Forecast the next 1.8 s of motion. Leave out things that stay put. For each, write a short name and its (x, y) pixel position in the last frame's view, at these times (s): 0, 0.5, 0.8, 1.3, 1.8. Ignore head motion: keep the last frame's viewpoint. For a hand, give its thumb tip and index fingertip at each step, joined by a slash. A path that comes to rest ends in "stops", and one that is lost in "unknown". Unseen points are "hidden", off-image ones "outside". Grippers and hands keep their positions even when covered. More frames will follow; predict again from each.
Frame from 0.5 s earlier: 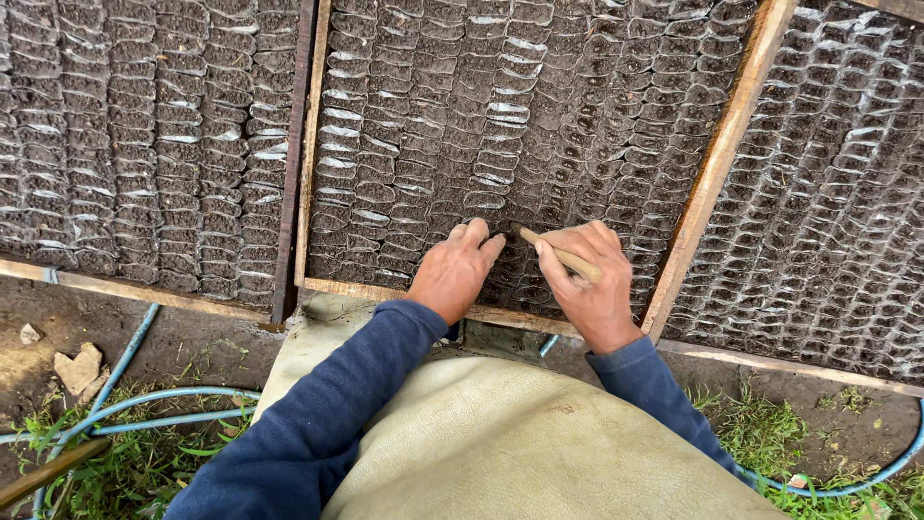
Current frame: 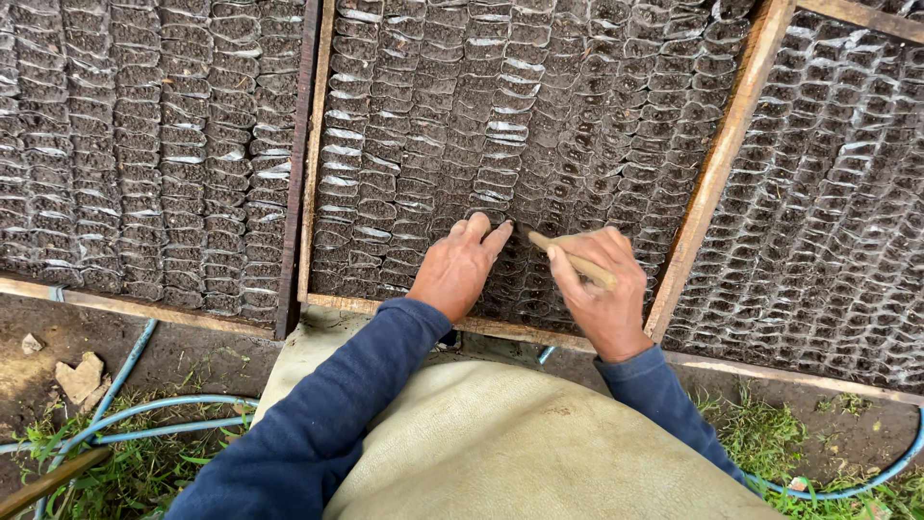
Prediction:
wooden dibber stick: (572, 260) (575, 227) (580, 210) (589, 189) (599, 155)
left hand: (491, 254)/(505, 229) (494, 241)/(508, 218) (497, 221)/(507, 201) (501, 201)/(515, 183) (509, 180)/(527, 161)
right hand: (550, 242)/(545, 245) (551, 209)/(546, 213) (559, 191)/(551, 195) (566, 172)/(560, 175) (582, 137)/(575, 140)

